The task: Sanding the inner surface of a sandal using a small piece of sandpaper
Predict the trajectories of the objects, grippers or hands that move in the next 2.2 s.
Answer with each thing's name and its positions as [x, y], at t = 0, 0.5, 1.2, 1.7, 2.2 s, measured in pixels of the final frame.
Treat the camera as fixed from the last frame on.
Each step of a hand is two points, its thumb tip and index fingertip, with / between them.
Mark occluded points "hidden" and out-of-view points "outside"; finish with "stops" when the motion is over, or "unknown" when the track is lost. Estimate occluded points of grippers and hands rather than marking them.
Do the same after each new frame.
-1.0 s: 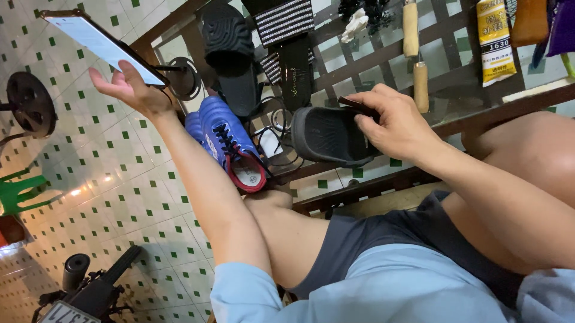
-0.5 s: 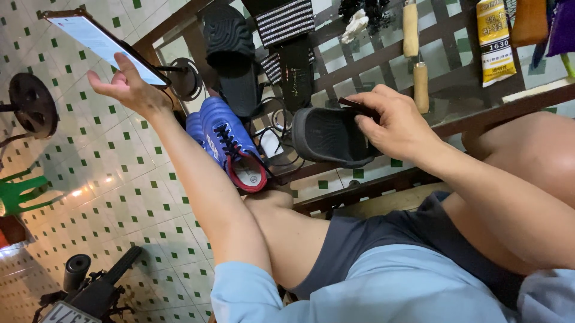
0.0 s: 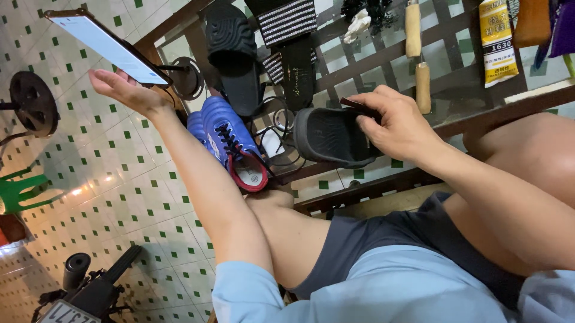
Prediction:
left hand: [100, 79]/[89, 72] [126, 56]/[92, 70] [123, 60]/[94, 72] [119, 62]/[92, 71] [110, 77]/[95, 75]

